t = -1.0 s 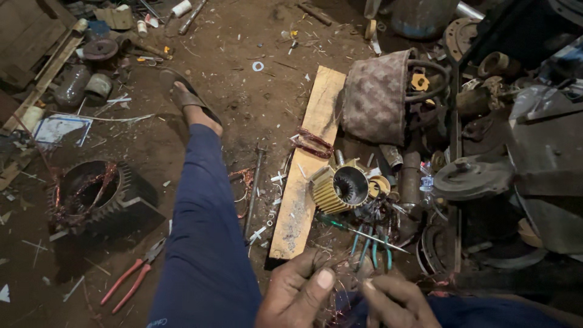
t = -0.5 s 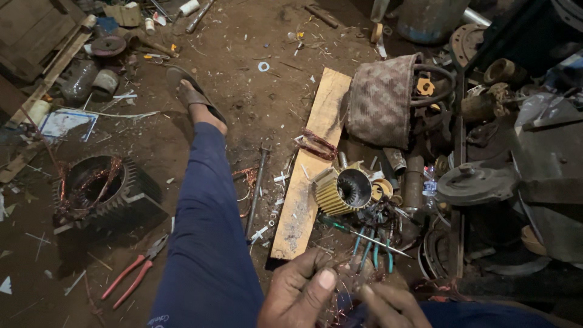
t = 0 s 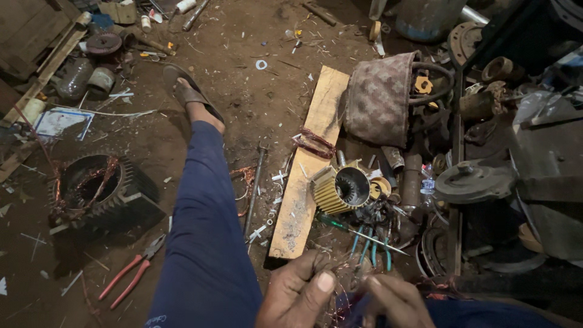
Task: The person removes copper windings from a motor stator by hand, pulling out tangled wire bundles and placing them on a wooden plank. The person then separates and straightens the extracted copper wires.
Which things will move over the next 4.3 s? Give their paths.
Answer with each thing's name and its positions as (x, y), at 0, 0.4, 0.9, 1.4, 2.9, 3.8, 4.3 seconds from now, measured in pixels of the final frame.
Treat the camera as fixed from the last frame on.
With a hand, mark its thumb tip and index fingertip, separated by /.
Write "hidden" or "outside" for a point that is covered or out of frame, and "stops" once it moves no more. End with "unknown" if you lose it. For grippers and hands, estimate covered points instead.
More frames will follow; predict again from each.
tangled copper wire bundle: (340, 296) (339, 298) (341, 297) (348, 294) (348, 295) (356, 290) (355, 293)
left hand: (331, 271)/(347, 271) (326, 274)/(346, 270) (328, 278)/(352, 266) (330, 280)/(354, 268) (333, 279)/(354, 269) (340, 281)/(358, 271) (337, 280)/(359, 273)
right hand: (363, 311)/(366, 283) (361, 314)/(362, 292) (371, 311)/(370, 289) (373, 302)/(376, 282) (365, 303)/(381, 270) (385, 308)/(386, 295) (384, 309)/(383, 296)

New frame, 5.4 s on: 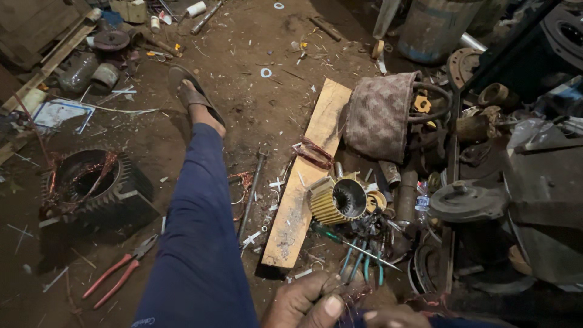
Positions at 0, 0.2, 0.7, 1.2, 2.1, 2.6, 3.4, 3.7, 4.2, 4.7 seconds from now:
tangled copper wire bundle: (353, 302) (351, 305) (344, 306) (345, 307) (351, 306) (352, 306) (354, 307) (352, 307) (352, 300) (274, 284)
left hand: (337, 294)/(351, 291) (335, 295)/(351, 288) (331, 295)/(344, 279) (335, 296)/(353, 284) (339, 300)/(354, 285) (343, 299)/(352, 304) (338, 303)/(340, 313) (340, 301)/(344, 310) (345, 306)/(339, 320) (259, 208)/(269, 226)
right hand: (395, 316)/(381, 305) (400, 299)/(380, 289) (379, 309)/(367, 291) (392, 314)/(372, 302) (392, 305)/(370, 293) (398, 306)/(377, 287) (393, 289)/(379, 283) (388, 313)/(375, 297) (375, 286)/(366, 280) outside/(309, 306)

